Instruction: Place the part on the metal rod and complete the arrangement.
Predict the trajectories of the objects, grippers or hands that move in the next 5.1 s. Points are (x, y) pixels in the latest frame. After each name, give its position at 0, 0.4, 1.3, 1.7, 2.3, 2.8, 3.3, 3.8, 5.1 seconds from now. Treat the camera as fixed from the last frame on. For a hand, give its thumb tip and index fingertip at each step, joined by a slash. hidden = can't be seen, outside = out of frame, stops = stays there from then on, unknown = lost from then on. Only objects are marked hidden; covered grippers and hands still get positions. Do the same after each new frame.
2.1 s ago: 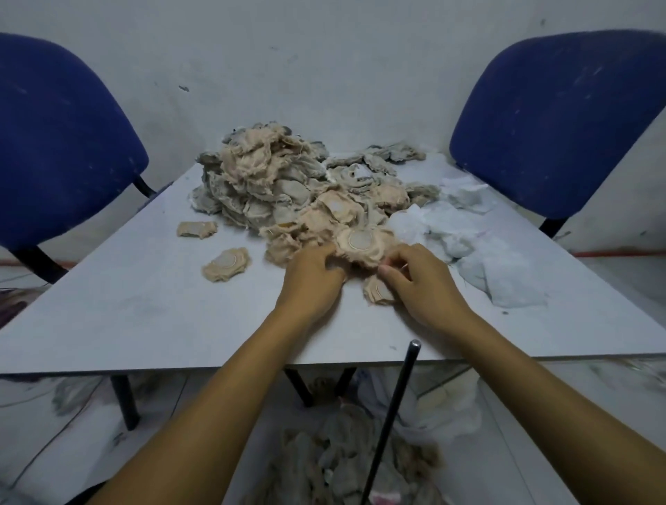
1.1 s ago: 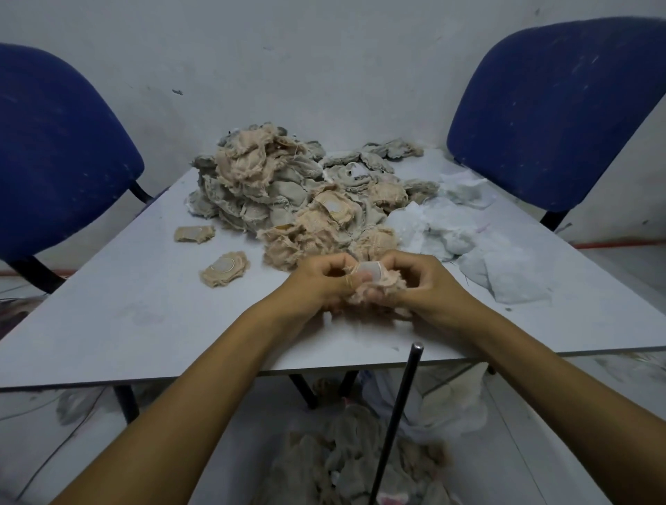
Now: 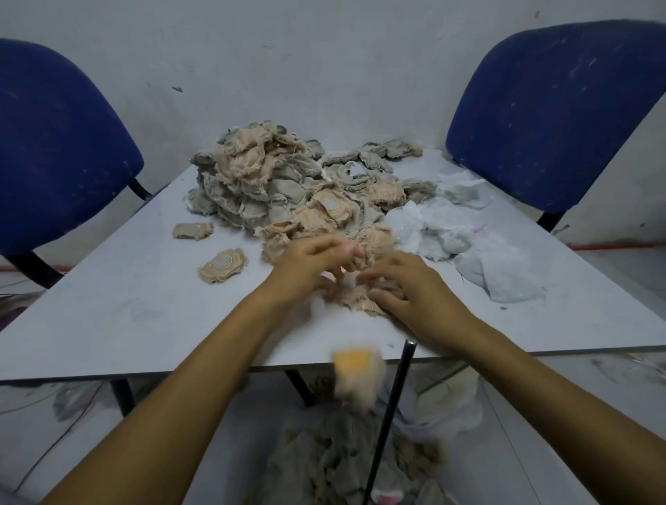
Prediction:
beige fabric piece with grey centre: (363, 300) (363, 300) (363, 300) (363, 300) (375, 310) (372, 269) (375, 281) (362, 272) hidden
beige fabric piece with grey centre: hidden (356, 283) (369, 254) (376, 254) (333, 339) hidden hidden hidden hidden
left hand: (349, 249)/(358, 257) (354, 279)/(349, 266) (357, 250)/(350, 252) (378, 264)/(361, 270) (351, 261)/(358, 265) (357, 267)/(366, 262) (374, 289)/(366, 281) (362, 255)/(348, 276) (366, 260)/(367, 243)
right hand: (369, 288)/(357, 272) (362, 288)/(365, 291) (371, 276)/(371, 265) (382, 255)/(390, 266) (381, 315)/(376, 283) (380, 270)/(372, 252) (380, 265)/(382, 266) (372, 272)/(372, 280) (369, 259)/(372, 230)

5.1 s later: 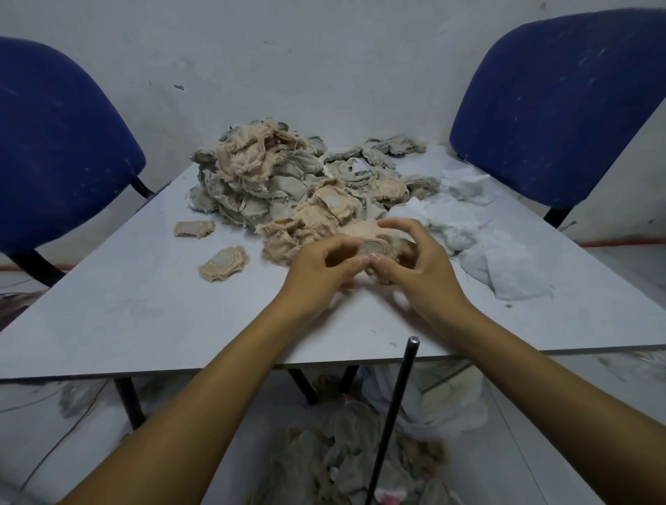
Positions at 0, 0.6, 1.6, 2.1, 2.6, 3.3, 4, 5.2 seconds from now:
beige fabric piece with grey centre: (377, 252) (379, 257) (355, 254) (378, 320) (378, 320) (378, 320) (378, 320) hidden
beige fabric piece with grey centre: (361, 229) (361, 229) (361, 229) (361, 229) (362, 258) (380, 255) (366, 273) hidden
left hand: (368, 257)/(369, 240) (367, 256)/(368, 259) (348, 261)/(356, 251) (367, 265)/(375, 261) (362, 255)/(360, 244) (376, 264)/(373, 259) (368, 259)/(373, 250) (373, 267)/(363, 253)
right hand: (371, 256)/(374, 226) (376, 262)/(385, 239) (357, 267)/(363, 267) (377, 251)/(368, 217) (371, 258)/(371, 244) (382, 239)/(384, 270) (375, 277)/(389, 274) (359, 273)/(360, 251)

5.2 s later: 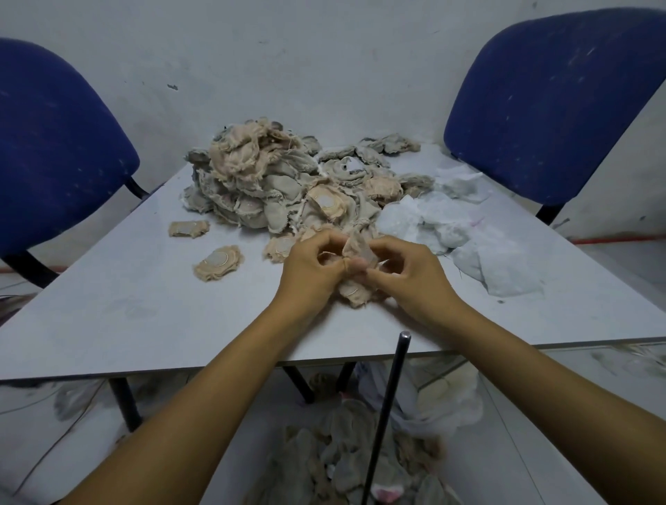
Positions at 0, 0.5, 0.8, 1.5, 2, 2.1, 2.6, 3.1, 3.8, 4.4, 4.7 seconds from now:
beige fabric piece with grey centre: (358, 251) (357, 249) (354, 252) (370, 247) (372, 262) (362, 253) hidden hidden hidden hidden hidden
beige fabric piece with grey centre: (356, 293) (353, 321) stops
beige fabric piece with grey centre: hidden (365, 291) (365, 291) (365, 291) (365, 291) (365, 291) (362, 265) (351, 256) (381, 260) (362, 256) (373, 241)
left hand: (367, 265)/(357, 251) (360, 260)/(363, 233) (375, 262)/(367, 250) (357, 257)/(354, 254) (371, 249)/(373, 240) (358, 244)/(360, 236) (364, 272)/(360, 257) (352, 274)/(368, 227) (379, 270)/(374, 254) (349, 250)/(354, 245) (373, 246)/(364, 236)
right hand: (353, 271)/(354, 249) (365, 255)/(361, 255) (365, 256)/(361, 267) (374, 253)/(378, 257) (372, 259)/(390, 258) (374, 263)/(375, 244) (365, 261)/(370, 235) (360, 266)/(362, 263) (378, 242)/(372, 255) (362, 263)/(363, 263) (375, 257)/(388, 254)

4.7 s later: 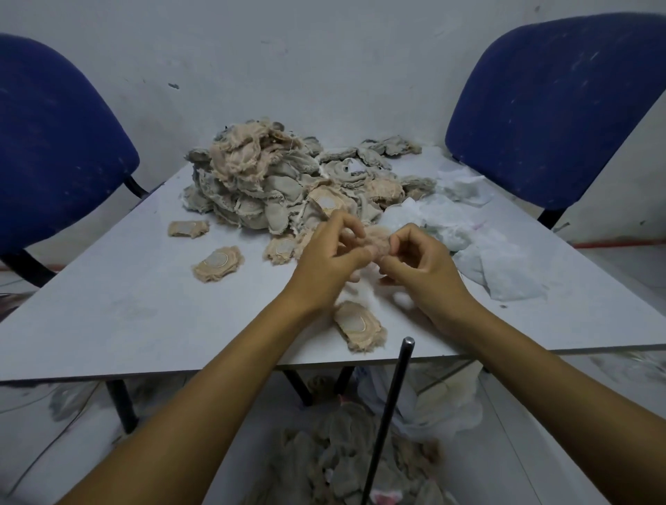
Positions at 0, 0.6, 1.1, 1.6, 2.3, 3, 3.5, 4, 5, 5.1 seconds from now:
beige fabric piece with grey centre: (359, 326) (366, 292) (358, 266) (369, 259) (384, 248) (372, 256) (355, 258) (362, 271) hidden hidden
beige fabric piece with grey centre: (218, 263) (218, 263) (218, 263) (218, 263) (218, 263) (218, 263) (218, 263) (218, 263) (339, 269) (343, 268)
left hand: (375, 249)/(366, 239) (354, 263)/(350, 264) (348, 258)/(356, 247) (363, 261)/(363, 248) (381, 252)/(378, 249) (365, 243)/(351, 260) (352, 245)/(336, 257) (324, 242)/(310, 235) (339, 270)/(333, 263) (344, 261)/(337, 265)
right hand: (377, 259)/(390, 257) (356, 273)/(359, 251) (361, 267)/(360, 248) (369, 270)/(365, 248) (377, 249)/(396, 260) (368, 258)/(374, 231) (352, 261)/(358, 245) (372, 265)/(362, 261) (343, 278)/(336, 256) (345, 275)/(342, 263)

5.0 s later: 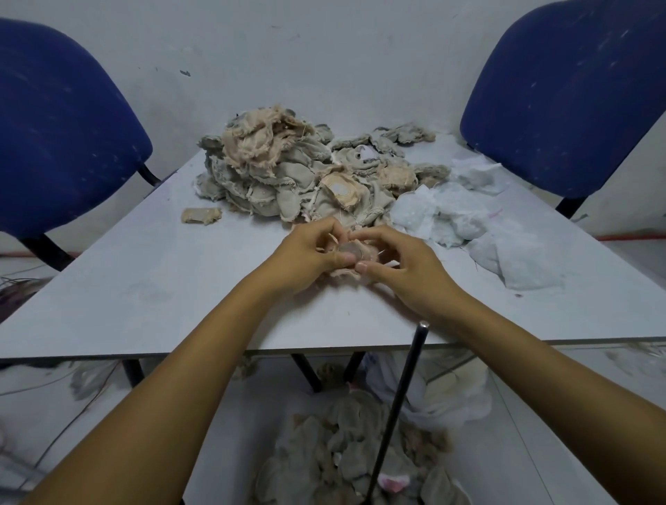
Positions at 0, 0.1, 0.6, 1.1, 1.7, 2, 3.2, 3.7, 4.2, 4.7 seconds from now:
beige fabric piece with grey centre: (352, 255) (356, 254) (376, 238) (393, 230) hidden hidden hidden hidden hidden hidden
beige fabric piece with grey centre: hidden hidden hidden hidden (340, 247) (365, 247) (383, 243) (378, 239) (372, 240) (373, 249)
left hand: (352, 257)/(345, 249) (356, 248)/(350, 251) (363, 246)/(353, 242) (380, 235)/(372, 223) (339, 257)/(348, 243) (360, 252)/(357, 251) (371, 259)/(372, 251) (370, 228)/(359, 248) (364, 249)/(353, 256) (364, 239)/(361, 235)
right hand: (356, 264)/(348, 242) (357, 261)/(354, 249) (376, 250)/(378, 252) (395, 240)/(403, 246) (391, 262)/(383, 243) (379, 256)/(368, 241) (369, 261)/(375, 234) (377, 251)/(380, 246) (384, 257)/(399, 257) (375, 254)/(373, 238)

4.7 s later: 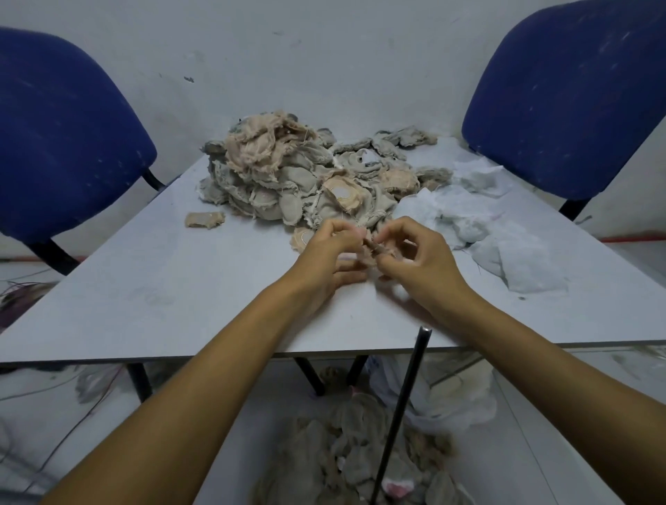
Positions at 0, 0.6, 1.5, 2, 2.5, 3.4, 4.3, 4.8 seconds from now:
beige fabric piece with grey centre: (375, 253) (370, 274) hidden hidden hidden hidden hidden hidden
beige fabric piece with grey centre: (302, 239) (302, 239) (349, 261) (358, 264) (364, 251) (370, 253) hidden hidden
beige fabric piece with grey centre: (344, 194) (344, 194) (344, 194) (344, 194) (344, 194) (344, 194) (357, 193) (366, 259)
left hand: (366, 243)/(363, 239) (374, 260)/(375, 256) (332, 259)/(343, 246) (355, 251)/(354, 249) (366, 265)/(365, 258) (373, 259)/(365, 243) (363, 210)/(360, 198) (357, 254)/(360, 246)
right hand: (377, 257)/(375, 241) (387, 265)/(375, 245) (359, 259)/(356, 246) (363, 262)/(359, 249) (376, 252)/(379, 258) (375, 259)/(384, 254) (390, 259)/(379, 248) (362, 261)/(358, 237)

